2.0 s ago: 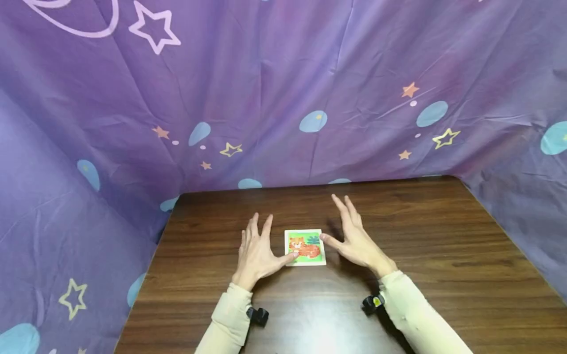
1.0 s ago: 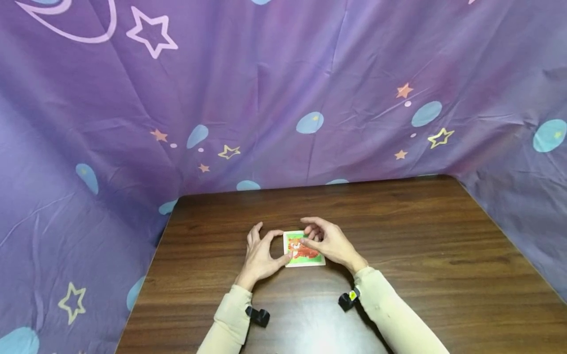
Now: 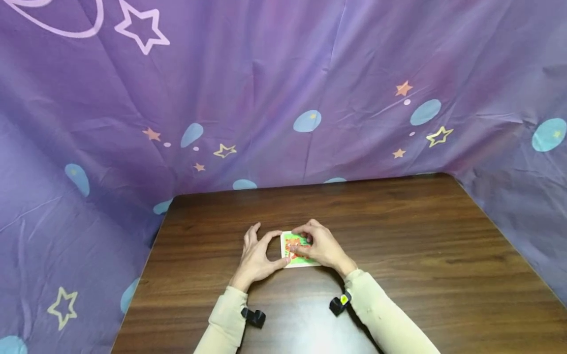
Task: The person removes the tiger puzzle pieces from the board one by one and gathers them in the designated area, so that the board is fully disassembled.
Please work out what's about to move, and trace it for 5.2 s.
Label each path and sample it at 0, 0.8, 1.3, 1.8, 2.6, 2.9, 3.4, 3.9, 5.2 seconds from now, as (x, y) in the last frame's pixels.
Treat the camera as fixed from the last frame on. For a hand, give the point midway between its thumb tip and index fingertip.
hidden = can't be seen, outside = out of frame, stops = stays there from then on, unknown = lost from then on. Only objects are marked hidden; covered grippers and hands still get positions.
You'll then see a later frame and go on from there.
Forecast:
green puzzle corner piece with orange tiger ear: (290, 240) (289, 240) (290, 239) (289, 239) (325, 218) (354, 217) (363, 225) (377, 225) (378, 228)
right hand: (300, 239) (298, 237) (300, 236) (300, 236) (336, 217) (362, 216) (372, 222) (386, 222) (376, 204)

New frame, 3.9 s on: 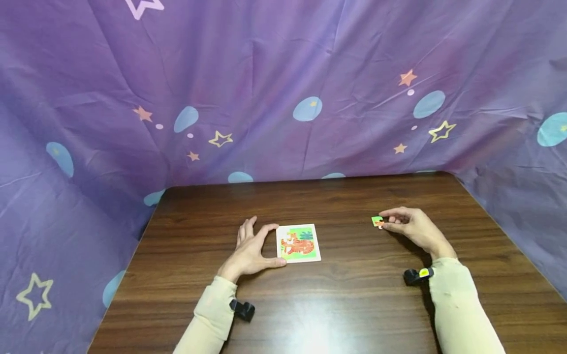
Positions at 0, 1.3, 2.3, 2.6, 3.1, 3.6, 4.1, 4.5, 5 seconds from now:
right hand: (386, 219) (377, 199) (293, 236) (293, 241) stops

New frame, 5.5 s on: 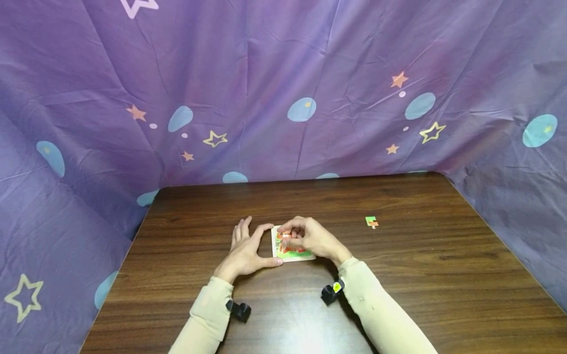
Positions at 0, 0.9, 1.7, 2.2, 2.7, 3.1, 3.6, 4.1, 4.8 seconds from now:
orange puzzle edge piece with tiger face: (287, 237) (357, 208) (380, 231) (378, 236) stops
right hand: (289, 236) (362, 206) (386, 228) (383, 232) (382, 231) (382, 230) (382, 231) (387, 210) (330, 200)

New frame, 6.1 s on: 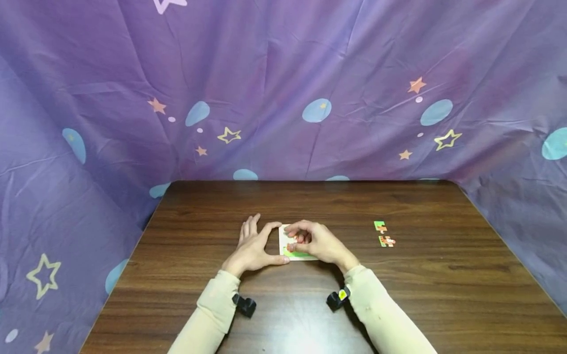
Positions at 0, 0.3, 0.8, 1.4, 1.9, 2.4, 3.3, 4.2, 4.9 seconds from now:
green puzzle corner piece with tiger paws: (289, 252) (289, 252) (289, 250) (289, 249) (289, 249) (288, 250) (289, 249) (290, 248) (302, 229)
right hand: (295, 238) (294, 243) (294, 246) (295, 246) (296, 247) (295, 249) (293, 248) (297, 246) (310, 228)

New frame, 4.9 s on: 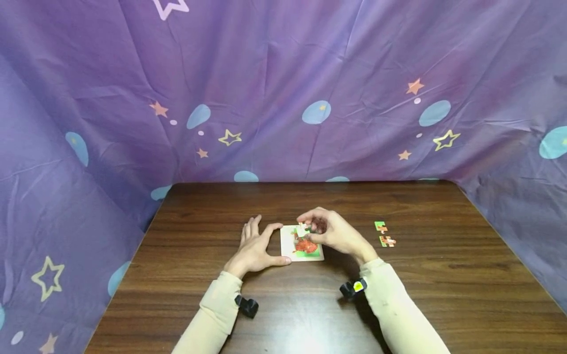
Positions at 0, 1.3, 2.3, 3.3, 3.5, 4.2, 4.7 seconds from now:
green puzzle corner piece with tiger paws: (303, 230) (403, 226) (393, 261) stops
right hand: (311, 229) (410, 225) (397, 256) (397, 258) (397, 258) (406, 239) (390, 214)

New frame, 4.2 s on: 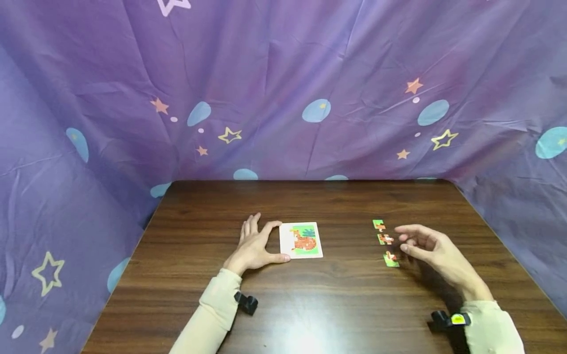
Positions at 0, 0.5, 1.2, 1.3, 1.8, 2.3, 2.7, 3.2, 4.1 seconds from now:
right hand: (404, 237) (389, 212) (336, 207) (330, 209) (313, 223) (308, 229) (306, 231) (305, 232) (303, 229)

